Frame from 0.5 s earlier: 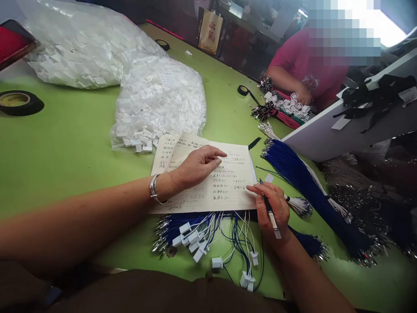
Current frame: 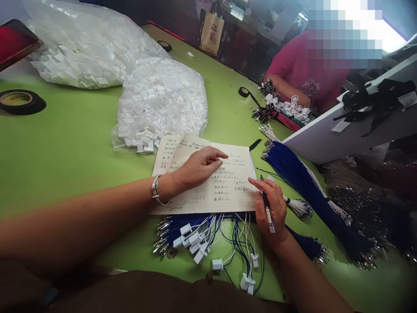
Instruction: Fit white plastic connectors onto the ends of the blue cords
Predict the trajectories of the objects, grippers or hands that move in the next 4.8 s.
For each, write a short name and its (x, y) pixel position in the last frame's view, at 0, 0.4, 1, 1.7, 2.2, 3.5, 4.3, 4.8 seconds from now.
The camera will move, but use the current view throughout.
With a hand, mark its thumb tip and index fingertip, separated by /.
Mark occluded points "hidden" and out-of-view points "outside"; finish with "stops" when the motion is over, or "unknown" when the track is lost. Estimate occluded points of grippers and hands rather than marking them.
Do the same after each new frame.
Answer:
black pen: (267, 206) (253, 208) (268, 199) (259, 196) (248, 190) (290, 190) (210, 175) hidden
left hand: (222, 162)/(228, 159) (220, 160)/(227, 158) (214, 150)/(222, 148) (213, 147)/(220, 147) (211, 146)/(218, 145) (212, 146)/(219, 146) (166, 167)/(156, 136) (145, 176)/(146, 164)
right hand: (256, 194)/(251, 182) (244, 196)/(237, 184) (256, 186)/(250, 176) (247, 185)/(242, 177) (242, 183)/(235, 174) (275, 179)/(270, 169) (201, 189)/(202, 172) (180, 225)/(185, 175)

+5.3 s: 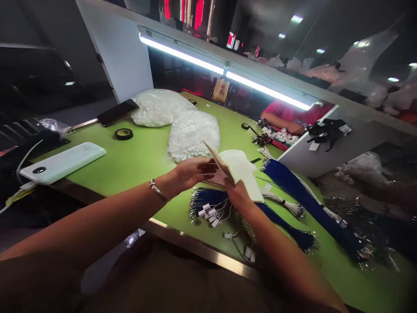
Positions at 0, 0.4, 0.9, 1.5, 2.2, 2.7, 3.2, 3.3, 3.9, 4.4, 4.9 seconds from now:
handwritten notebook: (233, 172) (257, 164) (240, 176) (236, 170) (262, 165) (329, 103) hidden hidden hidden hidden hidden
bundle of blue cords: (259, 207) (259, 207) (259, 207) (259, 207) (259, 207) (259, 207) (259, 207) (259, 207) (248, 200) (253, 200) (236, 187)
bunch of cords with white connectors: (225, 222) (225, 222) (225, 222) (225, 222) (225, 222) (225, 222) (225, 222) (225, 222) (229, 230) (242, 226) (236, 224)
left hand: (210, 162)/(217, 163) (235, 166)/(238, 172) (229, 170)/(232, 174) (231, 163)/(239, 165) (247, 164)/(249, 173) (292, 94)/(281, 102) unknown
right hand: (223, 177)/(220, 173) (254, 173)/(249, 169) (225, 185)/(229, 167) (225, 186)/(231, 164) (240, 181)/(240, 171) (352, 202)/(336, 169) (288, 186)/(281, 182) (275, 187)/(269, 184) (220, 228)/(213, 210) (233, 219)/(228, 213) (235, 213)/(228, 211)

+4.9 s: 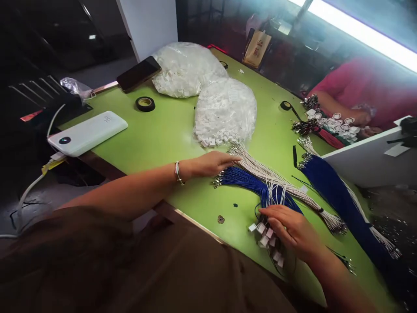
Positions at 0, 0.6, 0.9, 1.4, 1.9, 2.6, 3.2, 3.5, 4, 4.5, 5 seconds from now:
bundle of blue cords: (281, 197) (291, 199) stops
bunch of cords with white connectors: (270, 237) (252, 221) stops
small white plastic connector: hidden hidden hidden hidden (238, 166) (237, 170) (237, 175) (236, 178) (235, 184) (237, 171) (239, 169)
left hand: (232, 168)/(241, 164) (208, 131)/(213, 132) (215, 147)/(213, 148) (216, 145)/(216, 147) (240, 163)/(239, 165) (242, 164)/(235, 170) (245, 173)/(236, 175) (233, 181)/(228, 181) (241, 182)/(236, 183) (244, 168)/(237, 173) (245, 166)/(237, 171)
right hand: (270, 223)/(259, 215) (231, 183)/(229, 186) (236, 179)/(234, 180) (239, 173)/(236, 175) (247, 172)/(243, 176) (243, 176)/(239, 181) (239, 180)/(236, 187) (243, 165)/(242, 166) (242, 157)/(241, 159) (249, 157)/(247, 161) (246, 174)/(245, 178)

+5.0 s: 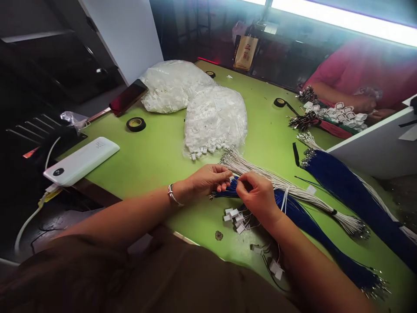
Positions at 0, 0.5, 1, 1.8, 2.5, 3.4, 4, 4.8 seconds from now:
small white plastic connector: (232, 177) (232, 182) (235, 186) hidden hidden hidden hidden hidden
small white plastic connector: hidden hidden hidden hidden hidden (222, 167) (224, 171) (229, 175)
left hand: (236, 174)/(230, 180) (238, 179)/(231, 183) (241, 185)/(235, 187) (214, 155)/(207, 158) (197, 149)/(201, 150) (225, 164)/(222, 163) (226, 169)/(224, 168) (234, 169)/(227, 176)
right hand: (241, 181)/(239, 186) (238, 184)/(235, 188) (242, 188)/(238, 192) (231, 174)/(230, 174) (234, 176)/(233, 177) (231, 176)/(230, 179) (234, 174)/(232, 175) (236, 179)/(234, 184)

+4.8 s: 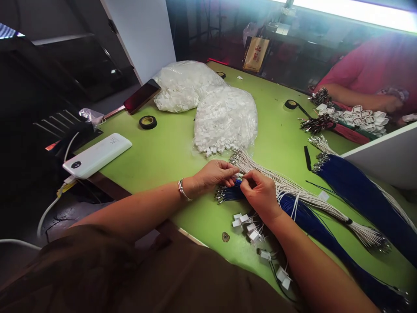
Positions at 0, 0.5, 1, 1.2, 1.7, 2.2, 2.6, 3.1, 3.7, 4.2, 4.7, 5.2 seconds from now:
left hand: (244, 170)/(236, 176) (244, 175)/(237, 179) (243, 174)/(241, 174) (244, 176)/(240, 175) (247, 173)/(241, 174) (245, 173)/(241, 173) (245, 174)/(241, 175) (247, 174)/(240, 175) (249, 179)/(242, 180) (253, 194)/(253, 196) (282, 244)/(279, 239) (229, 166)/(230, 168)
right hand: (245, 180)/(243, 185) (243, 183)/(239, 188) (248, 162)/(248, 166) (248, 161)/(247, 164) (250, 167)/(249, 171) (251, 175)/(246, 175) (252, 175)/(249, 178) (254, 177)/(250, 182) (250, 182)/(247, 186) (253, 177)/(247, 178) (247, 158)/(242, 159) (234, 173)/(234, 177)

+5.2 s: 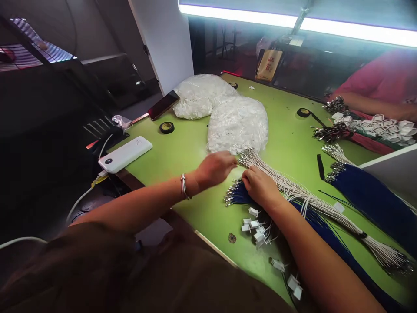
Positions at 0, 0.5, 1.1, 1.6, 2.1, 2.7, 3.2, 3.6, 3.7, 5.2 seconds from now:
small white plastic connector: hidden hidden (252, 171) (252, 175) (253, 180) (254, 178) (255, 187) (250, 176) (250, 176) (254, 182)
left hand: (237, 170)/(238, 172) (232, 159)/(234, 157) (255, 166)/(252, 170) (256, 170)/(250, 175) (257, 175)/(249, 178) (256, 176)/(250, 179) (257, 184)/(252, 185) (254, 171)/(249, 177) (253, 171)/(249, 176) (256, 178)/(250, 183)
right hand: (242, 178)/(242, 181) (254, 173)/(251, 174) (259, 179)/(257, 183) (258, 180)/(255, 184) (257, 181)/(254, 186) (260, 170)/(258, 176) (259, 161)/(257, 164) (260, 177)/(257, 180) (259, 179)/(256, 180) (259, 185)/(256, 192)

